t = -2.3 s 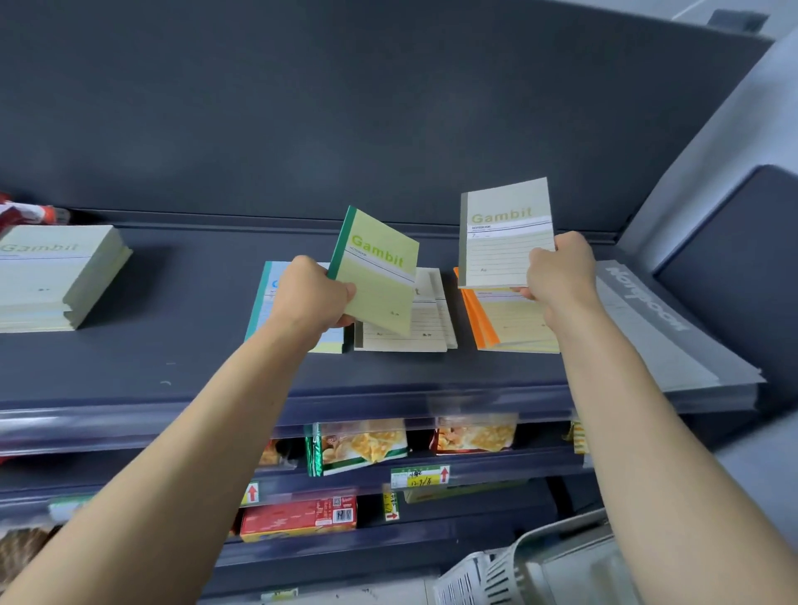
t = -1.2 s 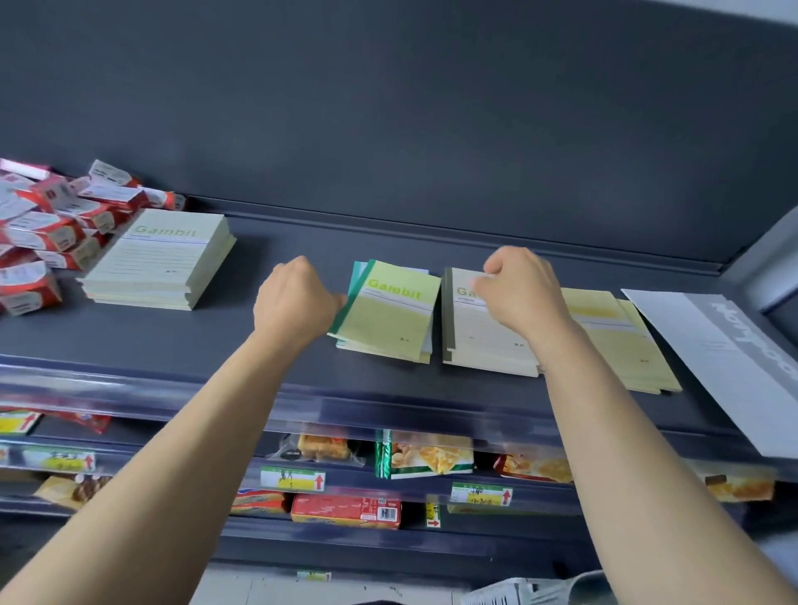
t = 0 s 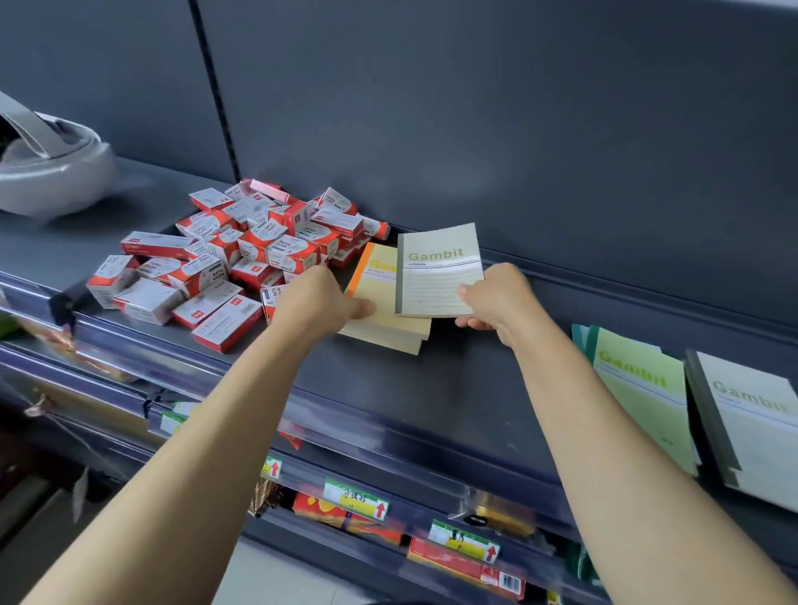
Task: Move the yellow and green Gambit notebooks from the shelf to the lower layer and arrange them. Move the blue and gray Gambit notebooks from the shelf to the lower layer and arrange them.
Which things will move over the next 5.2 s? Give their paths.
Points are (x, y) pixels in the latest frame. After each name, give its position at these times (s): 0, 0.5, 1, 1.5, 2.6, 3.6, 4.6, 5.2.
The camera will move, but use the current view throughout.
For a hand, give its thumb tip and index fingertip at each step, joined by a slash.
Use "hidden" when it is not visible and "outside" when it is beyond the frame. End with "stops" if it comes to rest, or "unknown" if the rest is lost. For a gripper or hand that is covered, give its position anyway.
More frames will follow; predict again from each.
gray Gambit notebook: (439, 271) (505, 252) (773, 332) outside outside (785, 426) stops
yellow Gambit notebook: (382, 291) (405, 254) (582, 317) (605, 342) outside stops
gray Gambit notebook: hidden hidden (390, 291) (390, 291) (390, 291) (390, 291) (506, 244) outside
blue Gambit notebook: hidden hidden hidden hidden hidden hidden (382, 262) (657, 329)
left hand: (371, 298)/(342, 303) (377, 268)/(370, 278) (599, 336)/(587, 341) (652, 373)/(629, 374) (690, 356)/(685, 368) (331, 296)/(334, 297) (346, 280)/(334, 274) (617, 339)/(606, 346)
right hand: (464, 288)/(463, 284) (545, 276)/(536, 272) outside outside outside (422, 289)/(464, 311) (553, 269)/(540, 263) outside

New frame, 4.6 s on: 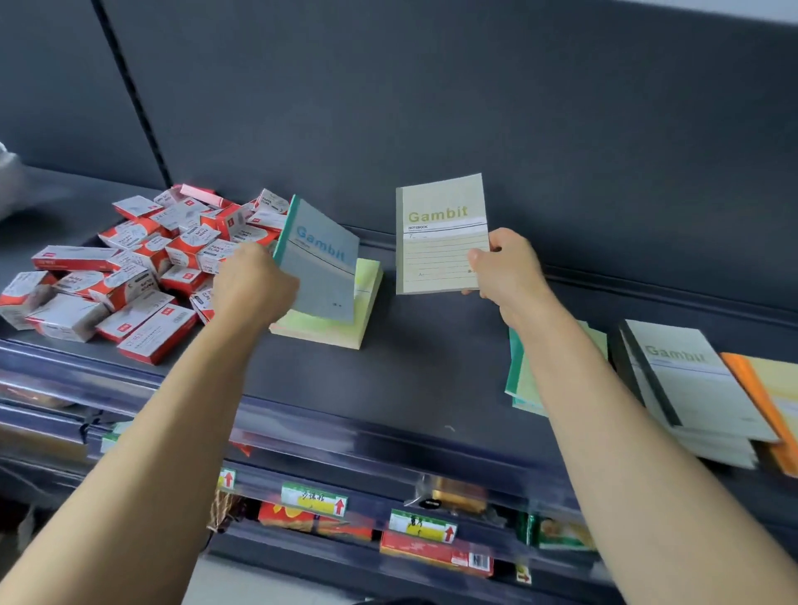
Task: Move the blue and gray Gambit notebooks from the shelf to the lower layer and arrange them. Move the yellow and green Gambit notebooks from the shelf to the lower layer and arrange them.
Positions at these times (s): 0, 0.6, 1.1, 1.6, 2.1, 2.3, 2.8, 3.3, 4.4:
gray Gambit notebook: (441, 234) (738, 275) (708, 310) (695, 350) (706, 377) (700, 374) stops
blue Gambit notebook: (318, 259) (577, 304) (579, 355) (574, 369) (568, 368) stops
green Gambit notebook: (343, 312) (343, 312) (343, 312) (343, 312) (343, 312) (343, 312) (343, 312) (355, 287) (572, 247)
yellow Gambit notebook: hidden hidden hidden hidden hidden hidden hidden (301, 304) (433, 271)
left hand: (282, 281)/(270, 275) (541, 316)/(531, 324) (550, 366)/(535, 368) (536, 373)/(518, 374) (523, 344)/(504, 340) (466, 327)/(444, 321) (266, 288)/(246, 277) (282, 294)/(268, 290) (386, 284)/(400, 291)
right hand: (482, 255)/(470, 251) outside/(783, 306) outside/(766, 341) (787, 391)/(749, 384) (780, 380)/outside (639, 311)/(636, 316) (354, 287)/(396, 300) (395, 305)/(390, 304) (627, 286)/(620, 269)

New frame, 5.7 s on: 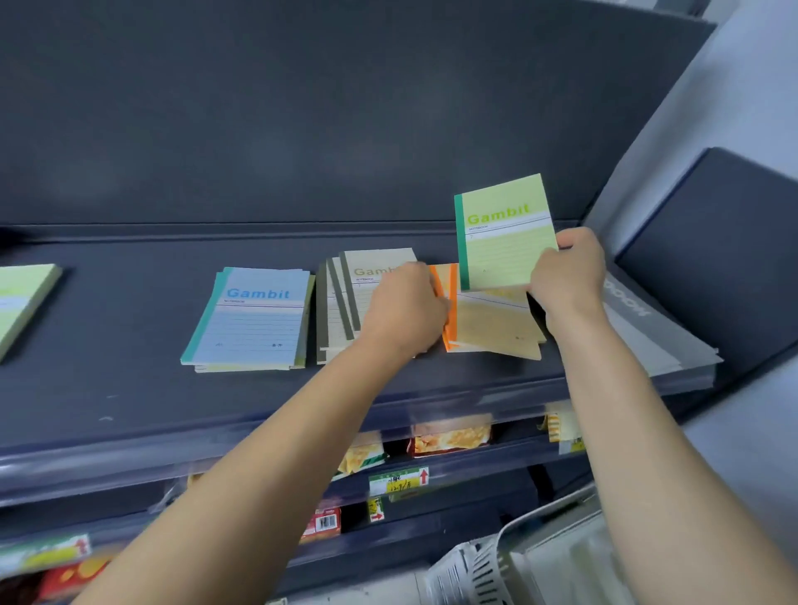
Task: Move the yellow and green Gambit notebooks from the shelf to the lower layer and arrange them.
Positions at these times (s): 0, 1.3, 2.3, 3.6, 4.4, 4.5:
green Gambit notebook: (505, 233) (243, 309) (243, 309) (243, 309) hidden hidden
green Gambit notebook: (17, 303) (17, 303) outside (239, 258) (241, 319) (241, 319)
yellow Gambit notebook: hidden hidden hidden (65, 248) (308, 245) (367, 259)
left hand: (440, 295)/(433, 288) outside outside (33, 280)/(12, 267) (282, 271)/(281, 272) (343, 281)/(339, 282)
right hand: (559, 266)/(545, 253) (79, 267)/(139, 278) outside/(14, 318) (318, 266)/(327, 251) (444, 245)/(451, 248) (485, 241)/(495, 242)

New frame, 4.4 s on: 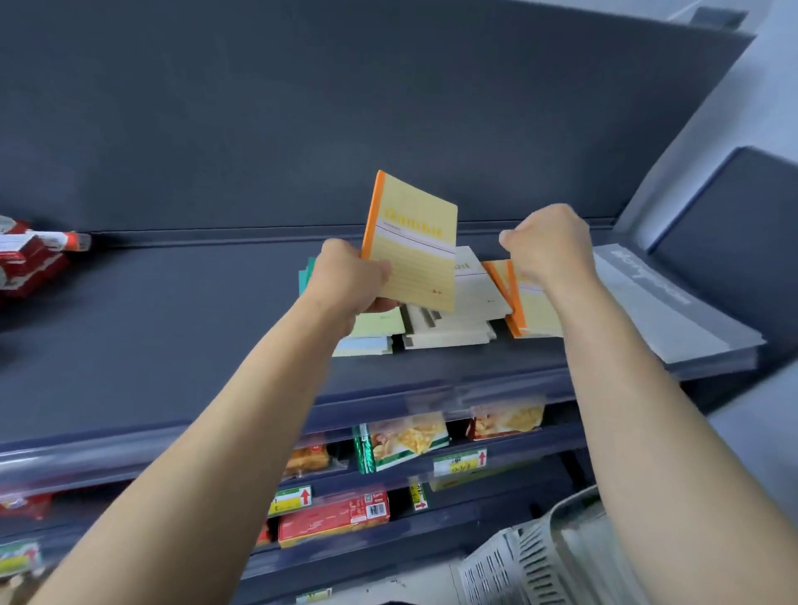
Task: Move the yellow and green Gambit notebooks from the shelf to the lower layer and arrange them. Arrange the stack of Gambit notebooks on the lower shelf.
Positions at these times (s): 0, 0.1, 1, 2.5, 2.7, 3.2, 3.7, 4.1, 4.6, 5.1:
yellow Gambit notebook: (413, 242) (462, 254) (572, 286) hidden hidden hidden hidden hidden hidden hidden
stack of green-spined Gambit notebooks: hidden hidden (370, 312) (357, 295) (360, 288) (282, 276) (285, 279) (287, 279) (286, 277) (306, 317)
left hand: (381, 266)/(378, 267) (433, 274)/(427, 275) (395, 263)/(388, 259) (346, 309)/(338, 299) (352, 299)/(342, 293) (261, 281)/(265, 236) (270, 269)/(238, 239) (264, 262)/(247, 241) (270, 258)/(250, 233) (296, 305)/(274, 317)
right hand: (521, 241)/(535, 242) (559, 237)/(574, 237) (446, 236)/(454, 249) (378, 302)/(390, 276) (376, 291)/(386, 258) (323, 280)/(310, 240) (324, 223)/(311, 229) (330, 218)/(307, 234) (353, 199)/(334, 213) (369, 219)/(360, 225)

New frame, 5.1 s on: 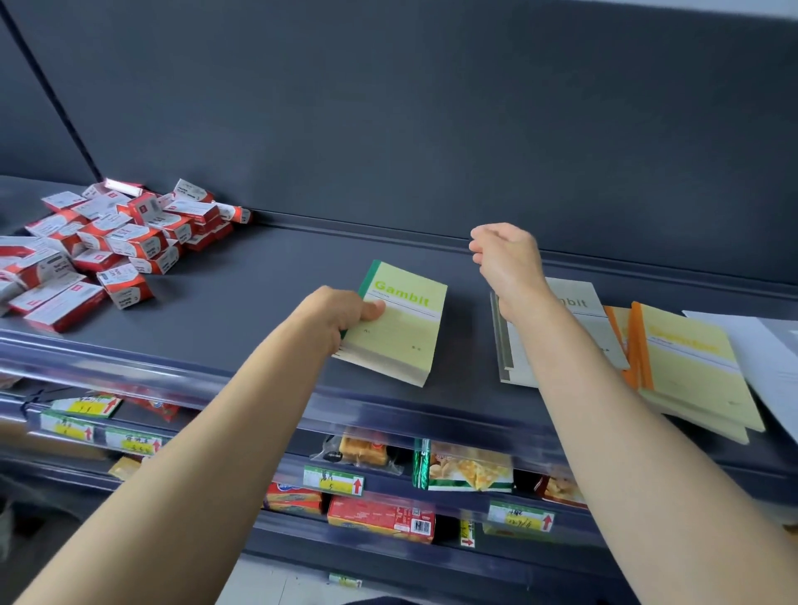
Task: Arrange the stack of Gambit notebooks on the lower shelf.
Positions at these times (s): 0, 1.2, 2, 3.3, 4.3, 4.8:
stack of gray Gambit notebooks: (574, 329) (554, 329) (542, 301) (511, 344) (499, 335) (499, 335)
stack of yellow Gambit notebooks: (688, 368) (688, 368) (688, 368) (688, 368) (678, 368) (657, 340)
left hand: (389, 306)/(368, 312) (547, 316)/(534, 318) (514, 316)/(508, 278) (509, 321)/(482, 323) (653, 345)/(644, 340) (672, 311)/(655, 302)
right hand: (480, 236)/(469, 241) (565, 334)/(581, 329) (545, 300)/(578, 265) (512, 316)/(540, 315) (683, 354)/(704, 356) (668, 328)/(690, 327)

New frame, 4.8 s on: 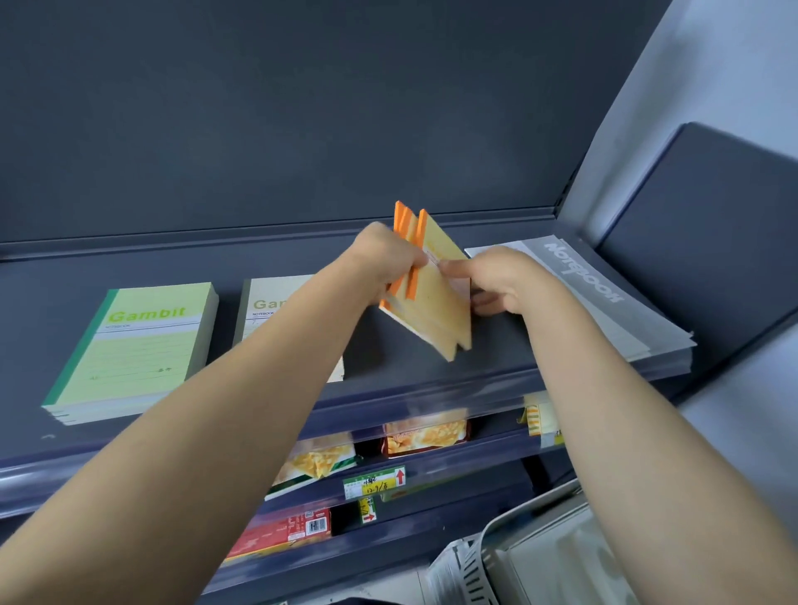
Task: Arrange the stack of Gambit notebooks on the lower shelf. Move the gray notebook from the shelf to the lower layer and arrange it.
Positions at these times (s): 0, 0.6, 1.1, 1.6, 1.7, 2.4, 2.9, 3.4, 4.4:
stack of yellow Gambit notebooks: (430, 282) (445, 294) (438, 273) (443, 274) (442, 276) (436, 277) (431, 311) (438, 308) (438, 308)
large gray notebook: (592, 297) (592, 297) (592, 297) (592, 297) (592, 297) (592, 297) (592, 297) (592, 297) (612, 274)
left hand: (423, 253)/(407, 249) (479, 290)/(447, 234) (430, 259)/(411, 222) (426, 260)/(399, 240) (425, 261)/(403, 234) (424, 281)/(416, 281) (406, 316)/(398, 310) (483, 269)/(481, 271) (574, 286)/(584, 274)
right hand: (435, 269)/(463, 262) (470, 255)/(449, 227) (483, 269)/(464, 237) (476, 275)/(465, 241) (477, 277)/(465, 247) (442, 265)/(440, 266) (438, 299)/(438, 293) (542, 251)/(556, 264) (666, 301)/(682, 300)

